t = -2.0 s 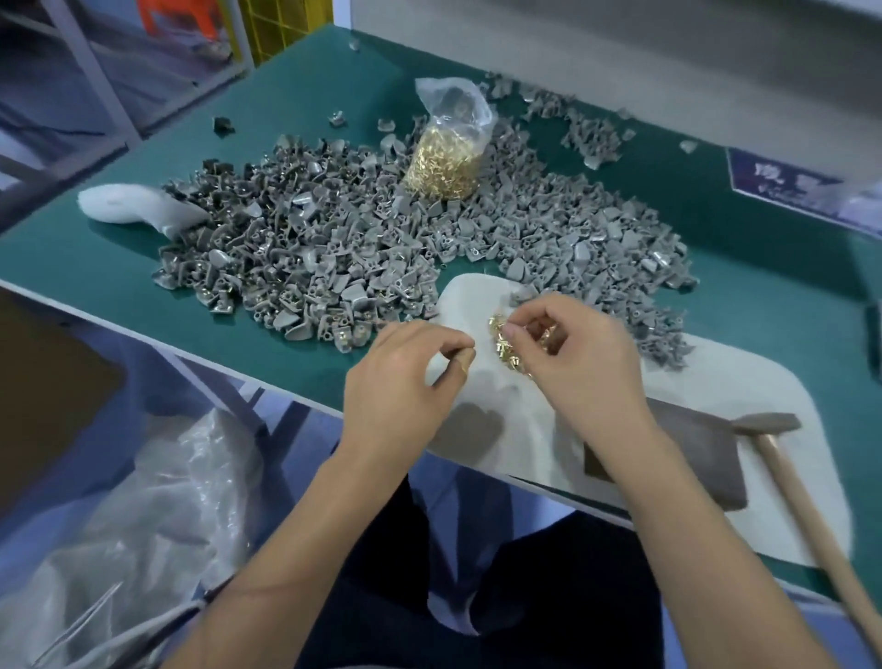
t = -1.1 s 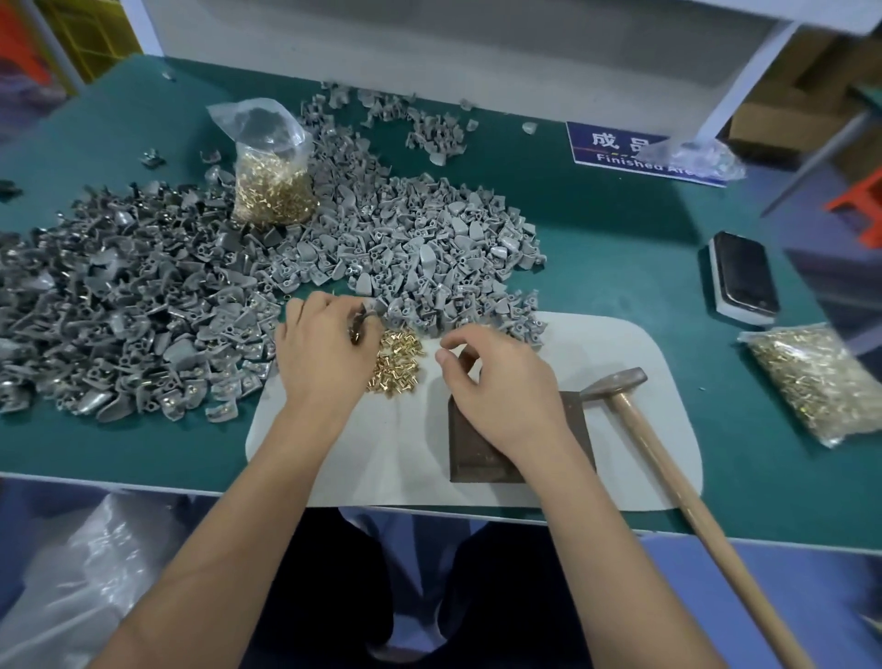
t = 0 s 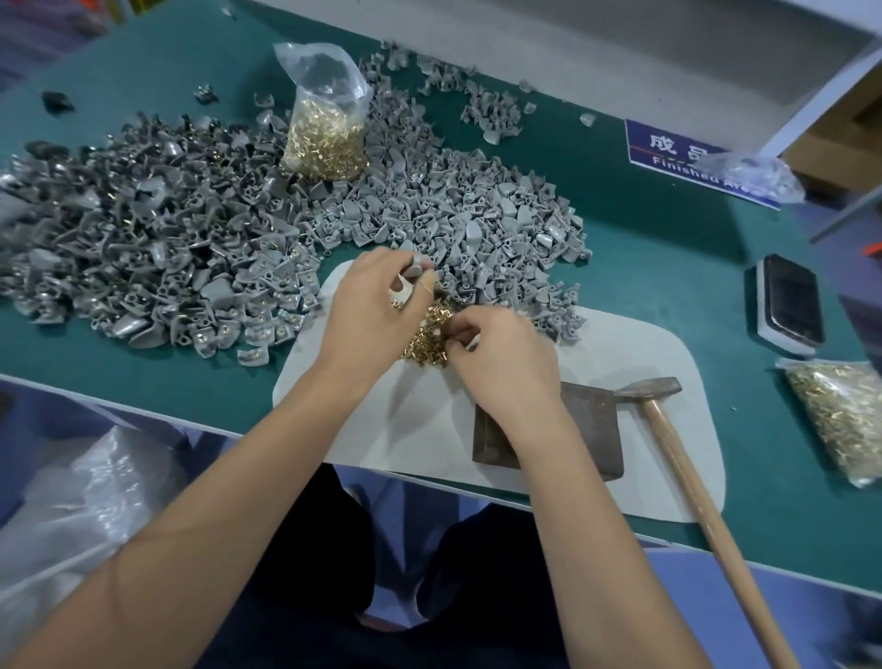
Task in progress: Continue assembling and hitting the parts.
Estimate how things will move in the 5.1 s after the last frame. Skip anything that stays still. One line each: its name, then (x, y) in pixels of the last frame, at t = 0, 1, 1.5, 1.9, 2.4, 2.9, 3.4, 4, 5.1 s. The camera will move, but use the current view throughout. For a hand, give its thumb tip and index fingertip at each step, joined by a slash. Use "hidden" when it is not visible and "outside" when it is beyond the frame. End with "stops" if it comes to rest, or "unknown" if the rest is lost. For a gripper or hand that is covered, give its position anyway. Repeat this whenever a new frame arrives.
wooden-handled hammer: (696, 490) (696, 490) (696, 490) (696, 490) (696, 490) (696, 490) (696, 490) (710, 504) (719, 542)
small gray plastic clip: (419, 266) (469, 316) (556, 418) (544, 414) (546, 414) (547, 415) (544, 411) (558, 421) (554, 419)
small brass rivet: hidden (539, 326) (571, 407) (548, 415) (547, 411) (551, 414) (549, 410) (558, 420) (557, 415)
left hand: (425, 274)/(424, 279) (465, 321)/(476, 304) (545, 416)/(552, 406) (547, 417)/(551, 411) (547, 419)/(547, 410) (546, 417)/(546, 411) (542, 418)/(541, 410) (549, 415)/(541, 412) (546, 409)/(542, 405)
right hand: (458, 339)/(445, 330) (555, 335)/(547, 324) (576, 409)/(573, 395) (556, 406)/(548, 411) (556, 401)/(543, 401) (557, 404)/(544, 408) (560, 395)/(544, 398) (661, 429)/(681, 434) (636, 438)/(630, 401)

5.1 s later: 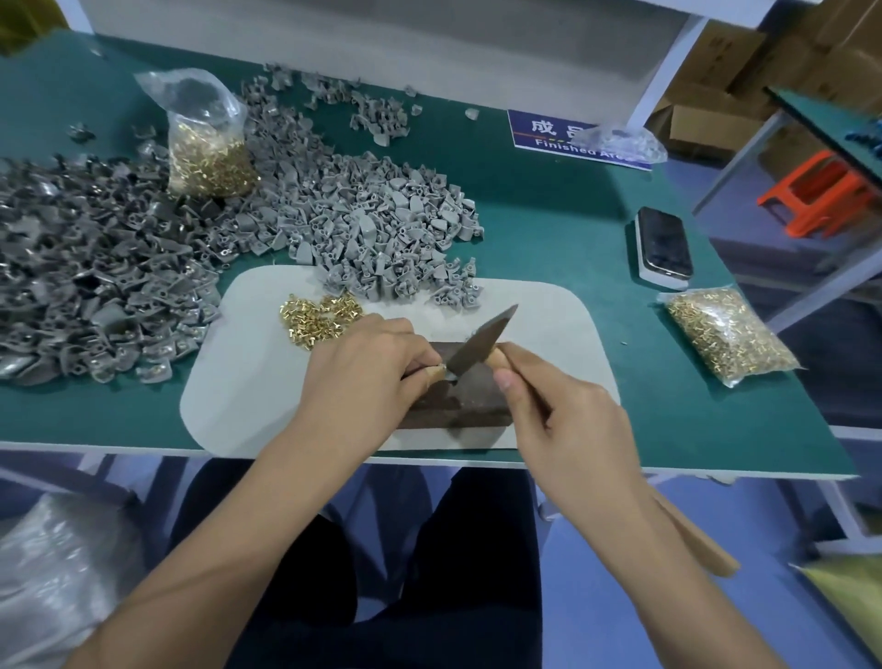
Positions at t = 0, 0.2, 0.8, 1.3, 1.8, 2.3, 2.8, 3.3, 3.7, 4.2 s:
wooden-handled hammer: (579, 439) (584, 416) (599, 407) (612, 434) (593, 436) (609, 394) (594, 403) stops
small gray plastic clip: (449, 374) (452, 371) (450, 371) (449, 370) (448, 370) (448, 370) (449, 371) (287, 381) (156, 379) (142, 343)
left hand: (440, 367)/(437, 364) (441, 366)/(437, 364) (442, 365)/(432, 368) (443, 369)/(434, 364) (440, 370)/(432, 367) (438, 369)/(434, 367) (436, 371)/(432, 370) (274, 393)/(278, 384) (149, 395)/(149, 386) (143, 371)/(136, 373)
right hand: (508, 370)/(504, 342) (513, 350)/(505, 327) (521, 345)/(513, 321) (519, 360)/(511, 343) (505, 367)/(495, 346) (572, 343)/(569, 303) (487, 357)/(480, 344) (300, 368)/(300, 376) (165, 362)/(164, 366) (168, 327)/(157, 318)

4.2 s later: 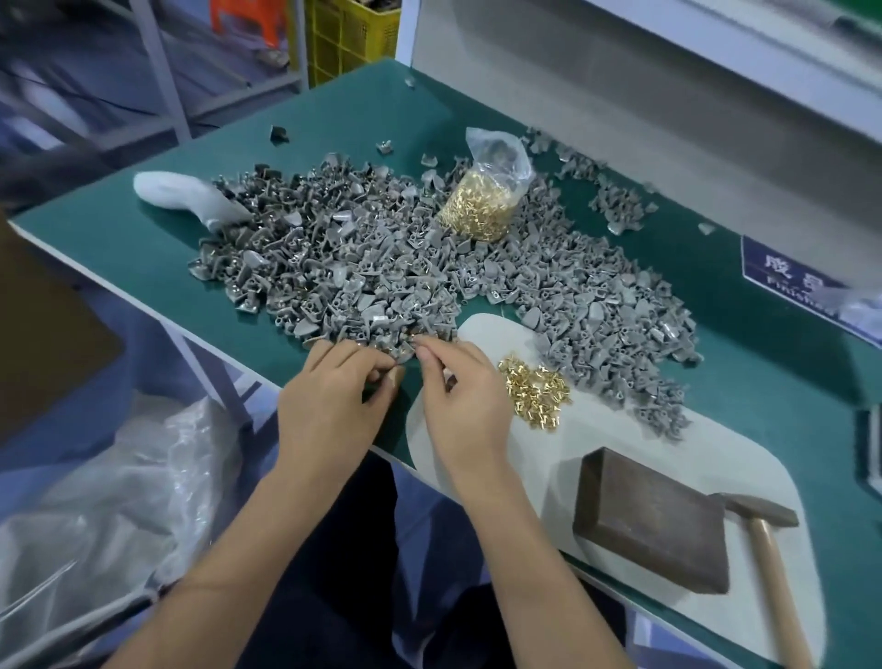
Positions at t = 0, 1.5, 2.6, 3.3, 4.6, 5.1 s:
left hand: (390, 373)/(386, 372) (564, 396)/(565, 395) (475, 332)/(461, 309) (474, 335)/(455, 314) (438, 268)/(434, 267) (430, 271)/(425, 267)
right hand: (430, 348)/(421, 335) (635, 417)/(633, 453) (486, 310)/(461, 264) (477, 296)/(474, 277) (468, 260)/(477, 249) (481, 275)/(484, 258)

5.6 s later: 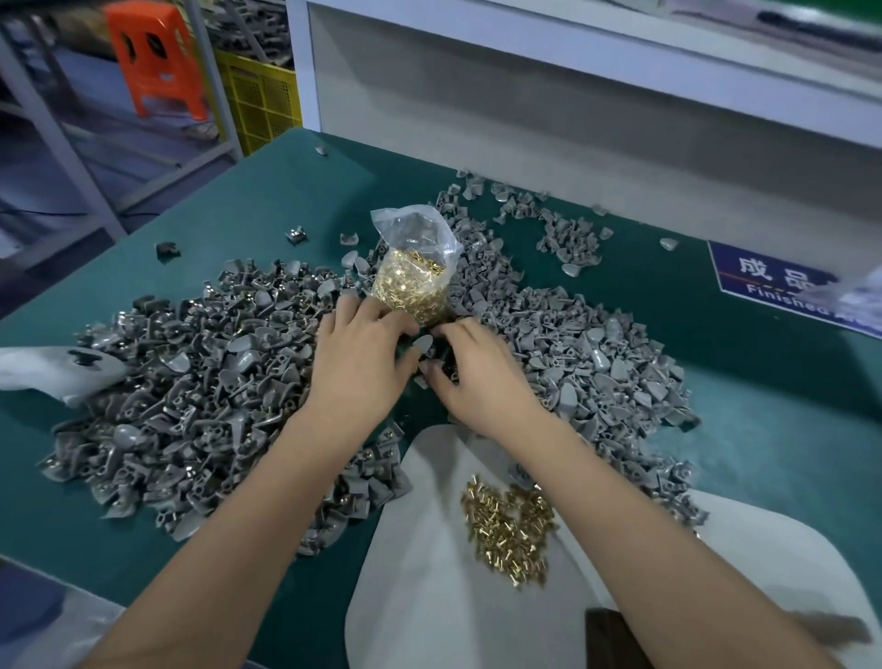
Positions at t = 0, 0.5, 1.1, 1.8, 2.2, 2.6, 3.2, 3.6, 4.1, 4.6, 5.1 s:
pile of light gray plastic clips: (586, 366) (586, 366) (586, 366) (586, 366) (586, 366) (582, 363) (590, 387) (594, 394) (591, 387) (582, 395) (589, 390)
left hand: (418, 342)/(411, 320) (381, 332)/(386, 325) (407, 364)/(397, 335) (397, 364)/(397, 355) (409, 367)/(409, 355) (445, 426)/(447, 415) (484, 442)/(484, 387) (482, 401)/(473, 356) (526, 407)/(517, 371) (539, 417)/(541, 376) (523, 526)/(505, 483)
right hand: (424, 364)/(435, 330) (435, 368)/(441, 346) (423, 370)/(425, 330) (426, 369)/(427, 329) (426, 371)/(420, 347) (493, 399)/(490, 403) (631, 493)/(606, 480) (636, 505)/(614, 504) (641, 488)/(635, 463) (630, 461)/(657, 428) (644, 472)/(632, 470)

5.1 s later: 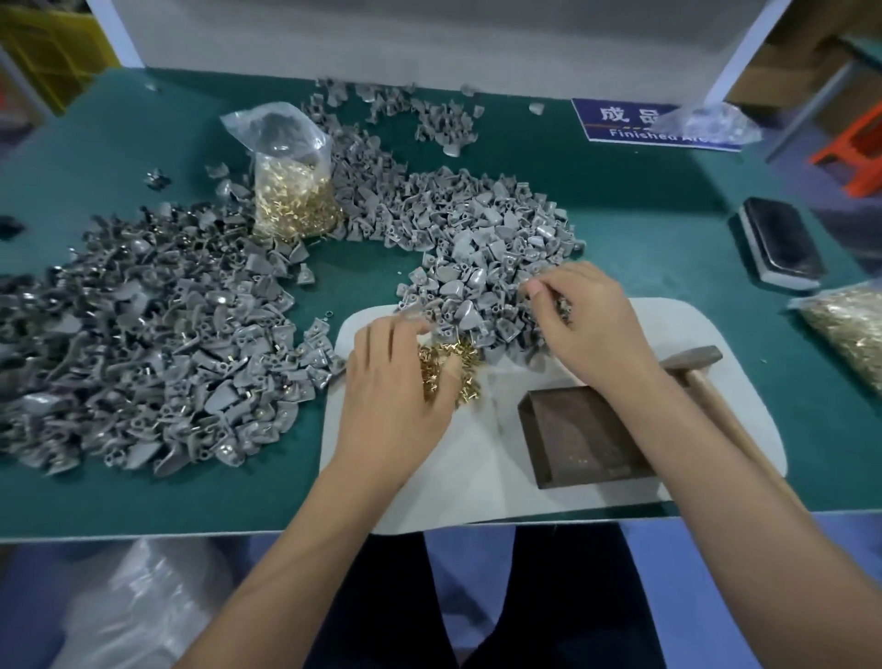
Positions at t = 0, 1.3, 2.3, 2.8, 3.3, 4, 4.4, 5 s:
small gray plastic clip: hidden hidden hidden hidden hidden (427, 349) (417, 358) (378, 343)
left hand: (449, 358)/(427, 332) (468, 388)/(459, 347) (476, 400)/(479, 376) (478, 389)/(472, 387) (493, 391)/(476, 340) (417, 347)/(436, 338) (399, 373)/(435, 342) (384, 345)/(388, 300)
right hand: (536, 283)/(529, 289) (504, 338)/(488, 311) (502, 340)/(497, 335) (517, 315)/(511, 318) (515, 326)/(511, 333) (477, 354)/(468, 359) (472, 385)/(492, 383) (484, 377)/(492, 387)

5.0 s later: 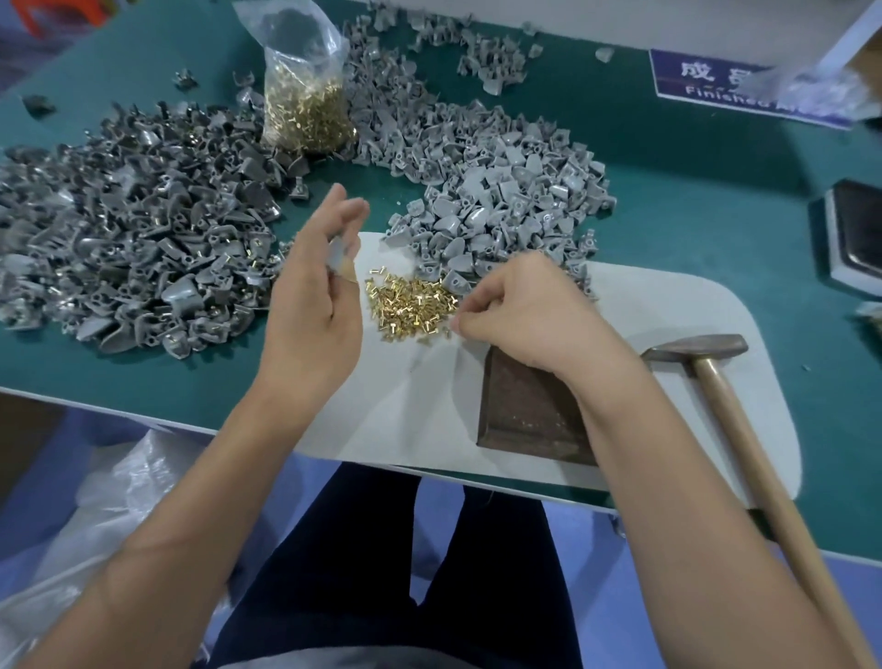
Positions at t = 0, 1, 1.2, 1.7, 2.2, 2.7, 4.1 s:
small gray plastic clip: (336, 254) (591, 399) (593, 399) (594, 404) (558, 388) (556, 393) (556, 384)
small brass rivet: (452, 324) (667, 372) (659, 384) (664, 383) (605, 368) (561, 389) (557, 383)
left hand: (346, 260)/(356, 210) (604, 375)/(594, 396) (596, 359)/(595, 359) (603, 392)/(625, 384) (576, 335)/(537, 368) (564, 390)/(563, 378) (551, 394)/(554, 391)
right hand: (457, 321)/(461, 331) (675, 379)/(676, 376) (666, 392)/(665, 388) (666, 393)/(664, 390) (609, 378)/(608, 376) (571, 391)/(565, 388) (572, 385)/(555, 393)

